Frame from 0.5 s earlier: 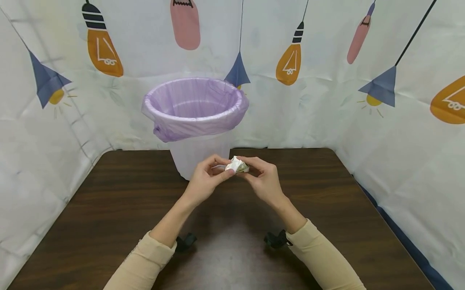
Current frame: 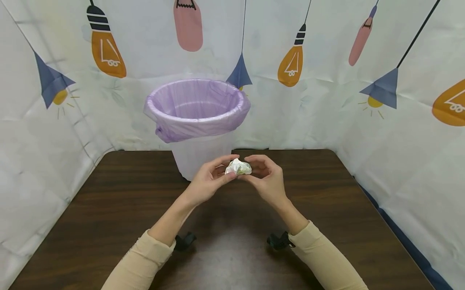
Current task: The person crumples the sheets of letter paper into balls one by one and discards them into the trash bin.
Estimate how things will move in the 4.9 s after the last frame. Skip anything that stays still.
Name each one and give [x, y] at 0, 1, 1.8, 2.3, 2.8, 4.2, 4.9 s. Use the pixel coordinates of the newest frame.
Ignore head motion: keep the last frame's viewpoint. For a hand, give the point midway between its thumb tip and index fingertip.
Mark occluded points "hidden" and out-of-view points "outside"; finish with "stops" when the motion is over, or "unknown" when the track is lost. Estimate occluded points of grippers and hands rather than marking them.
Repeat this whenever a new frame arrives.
left hand: [231, 168] [232, 164] [233, 163] [230, 160] [228, 158] [231, 168] [224, 166]

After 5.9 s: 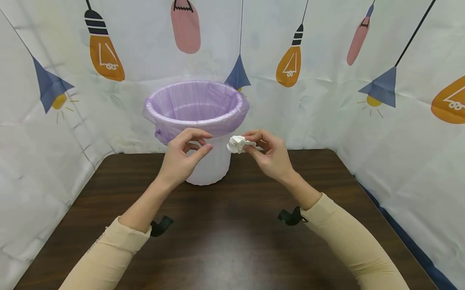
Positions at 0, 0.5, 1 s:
crumpled white paper ball: [239, 144] [250, 114] [238, 94]
left hand: [203, 142] [145, 105] [142, 103]
right hand: [239, 147] [250, 114] [234, 91]

